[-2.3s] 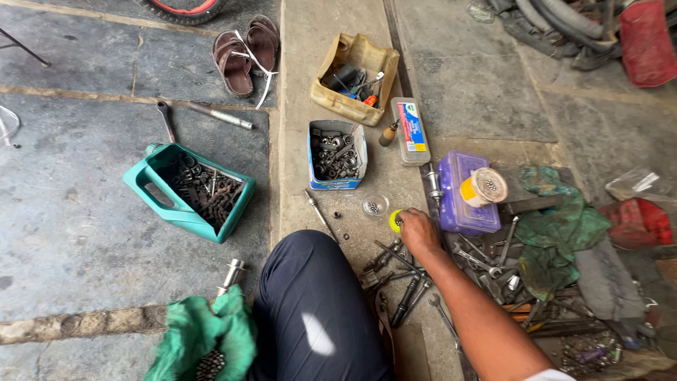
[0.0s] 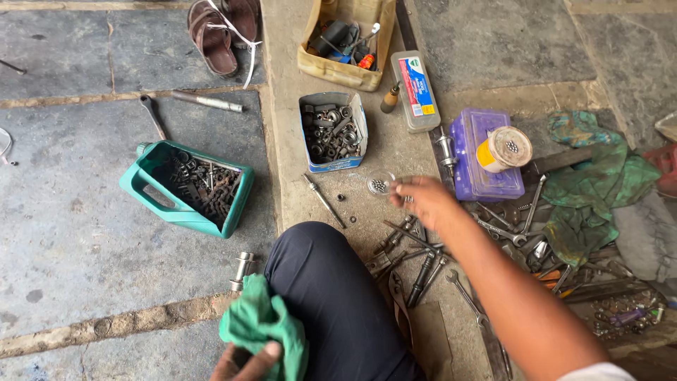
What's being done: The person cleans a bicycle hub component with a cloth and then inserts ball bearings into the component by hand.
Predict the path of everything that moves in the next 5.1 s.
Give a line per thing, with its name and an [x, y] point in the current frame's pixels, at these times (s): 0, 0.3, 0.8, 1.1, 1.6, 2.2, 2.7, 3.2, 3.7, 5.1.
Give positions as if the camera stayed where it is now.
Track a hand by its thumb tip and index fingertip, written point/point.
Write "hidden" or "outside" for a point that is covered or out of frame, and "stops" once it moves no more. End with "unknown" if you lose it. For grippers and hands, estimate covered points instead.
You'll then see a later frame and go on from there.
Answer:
green cleaning cloth: hidden [237, 337] [182, 333] [208, 325] [240, 329] [241, 334] stops
yellow plastic cap: [419, 203] [419, 203] [419, 203] [419, 203] [419, 203] [419, 203] [414, 201] [405, 236] [383, 263] hidden
small steel ball bearings: hidden [413, 199] [413, 199] [413, 199] [413, 199] [413, 199] [412, 200] [410, 235] [389, 265] [413, 278]
right hand: [399, 190]/[394, 188] [394, 179]/[391, 176] [391, 183]/[387, 181] [393, 186]/[387, 182] [391, 183]/[387, 182] [410, 170]/[407, 166] [407, 215]/[420, 185] [401, 258]/[406, 209] [416, 250]/[395, 242] [404, 285]/[398, 281]

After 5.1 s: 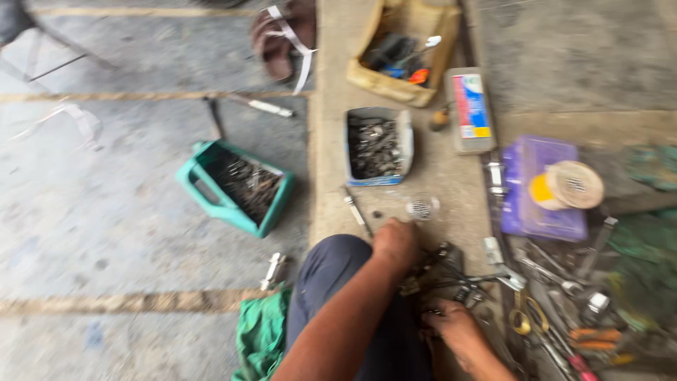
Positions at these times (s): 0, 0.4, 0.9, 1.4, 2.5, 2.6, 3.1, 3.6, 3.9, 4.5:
chrome bicycle hub shell: [273, 272] [273, 272] [249, 273] [196, 349] outside outside outside stops
small steel ball bearings: [435, 312] [417, 304] [381, 299] [259, 320] [211, 361] [212, 360] [223, 355] [218, 360] stops
left hand: [413, 244]/[409, 232] [290, 239]/[289, 229] [258, 273]/[250, 263] [209, 356]/[205, 317] outside/[172, 366] outside/[174, 365] outside/[179, 371] outside/[182, 372] stops
right hand: [425, 317]/[420, 311] [420, 295]/[409, 293] [392, 275]/[372, 282] [264, 319]/[254, 316] [196, 372]/[194, 365] [198, 372]/[197, 366] [208, 362]/[205, 358] [204, 371]/[204, 366] [199, 375]/[202, 367] [201, 378]/[202, 367]

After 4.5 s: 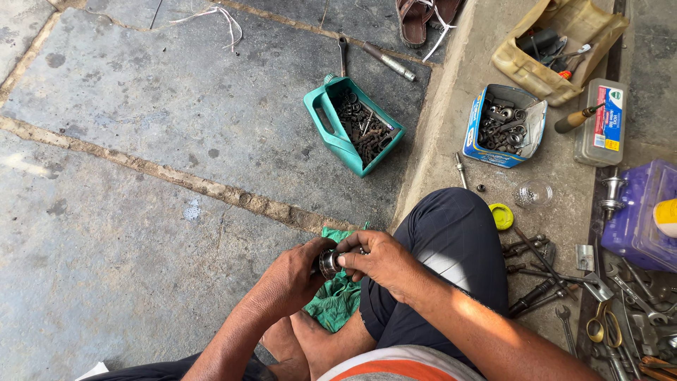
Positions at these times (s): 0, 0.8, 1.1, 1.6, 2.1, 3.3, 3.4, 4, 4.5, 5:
left hand: [328, 275]/[331, 250] [329, 278]/[322, 263] [328, 275]/[320, 265] [325, 278]/[317, 270] [330, 282]/[323, 273] [327, 282]/[316, 264] stops
right hand: [341, 260]/[338, 253] [354, 253]/[346, 249] [349, 257]/[342, 251] [346, 261]/[340, 254] [344, 269]/[341, 261] [351, 259]/[340, 255] stops

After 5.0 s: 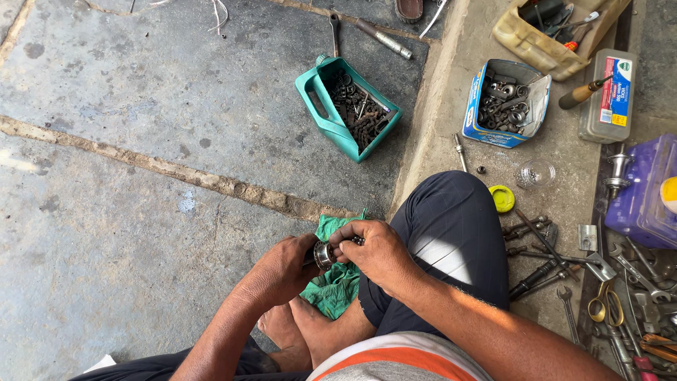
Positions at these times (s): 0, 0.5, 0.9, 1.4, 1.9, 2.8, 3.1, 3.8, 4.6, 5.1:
chrome bicycle hub shell: [320, 254] [320, 254] [321, 254] [323, 253] [324, 247] [352, 249] [335, 237] [332, 250] [322, 230] [318, 239]
small steel ball bearings: [357, 241] [354, 246] [355, 246] [358, 244] [354, 248] [350, 261] [349, 250] [356, 242] [355, 243] [365, 251]
left hand: [323, 270]/[315, 254] [327, 267]/[319, 253] [323, 269]/[316, 254] [323, 269]/[317, 252] [324, 257]/[314, 246] [340, 263]/[343, 238] [334, 254]/[324, 229] [336, 261]/[336, 228] [323, 252]/[324, 214] [309, 247]/[312, 228]
right hand: [342, 245]/[333, 241] [335, 252]/[332, 245] [333, 255]/[331, 246] [343, 252]/[333, 245] [350, 226]/[336, 239] [353, 225]/[341, 233] [354, 219]/[335, 224] [357, 221]/[343, 228] [357, 227]/[344, 233] [353, 235]/[344, 235]

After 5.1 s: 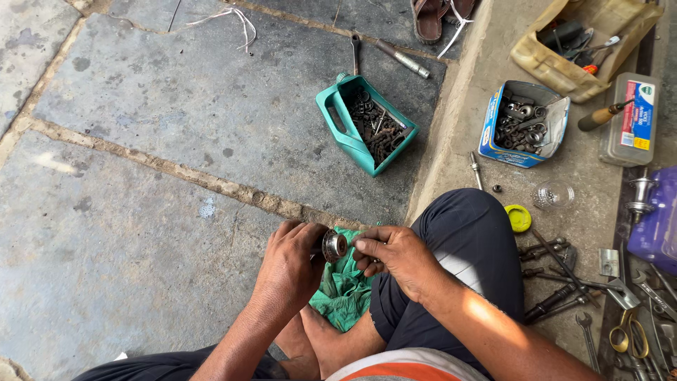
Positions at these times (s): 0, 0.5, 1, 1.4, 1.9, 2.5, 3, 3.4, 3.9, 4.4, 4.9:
small steel ball bearings: [376, 259] [375, 246] [373, 244] [369, 245] hidden hidden hidden hidden [369, 233] hidden hidden
left hand: [320, 254]/[323, 235] [327, 259]/[326, 249] [329, 259]/[328, 249] [332, 260]/[332, 248] [349, 274]/[333, 232] [350, 264]/[341, 239] [346, 271]/[342, 242] [322, 250]/[313, 230] [323, 250]/[331, 219] [345, 263]/[346, 230] [343, 260]/[345, 230]
right hand: [363, 243]/[355, 243] [359, 246]/[350, 243] [354, 248]/[349, 243] [348, 254]/[347, 246] [365, 239]/[358, 235] [353, 275]/[348, 271] [341, 262]/[338, 259] [359, 234]/[352, 233] [357, 238]/[350, 234] [358, 239]/[353, 236] [358, 241]/[354, 239]

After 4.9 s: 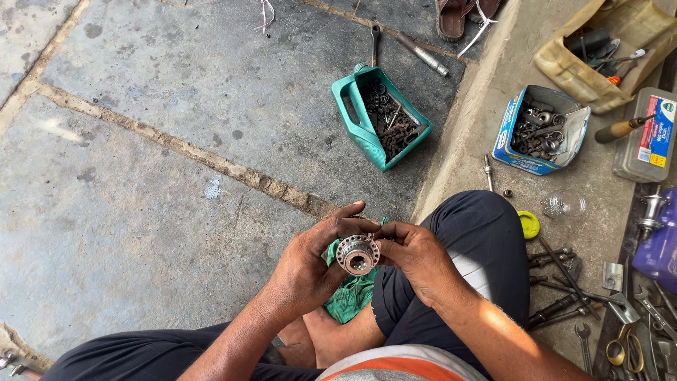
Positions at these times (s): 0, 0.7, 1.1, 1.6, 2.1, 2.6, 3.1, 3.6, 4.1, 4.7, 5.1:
chrome bicycle hub shell: [358, 254] [344, 241] [347, 245] [346, 247] [345, 249] [347, 251] [345, 249] [341, 255] stops
small steel ball bearings: hidden [386, 235] [382, 238] [382, 240] [380, 241] [379, 244] [380, 243] [381, 243] [380, 243] [373, 246] [384, 243]
left hand: [365, 259]/[369, 229] [334, 251]/[335, 230] [340, 251]/[337, 235] [340, 254]/[337, 238] [339, 260]/[334, 247] [340, 261]/[340, 242] [343, 265]/[339, 245] [339, 272]/[337, 251] stops
right hand: [376, 241]/[371, 238] [374, 238]/[367, 234] [367, 242]/[362, 236] [366, 246]/[361, 239] [367, 246]/[359, 241] [360, 251]/[358, 244] [376, 248]/[361, 241] [365, 249]/[357, 245] [364, 250]/[358, 245] [359, 257]/[354, 249] [369, 247]/[359, 243]

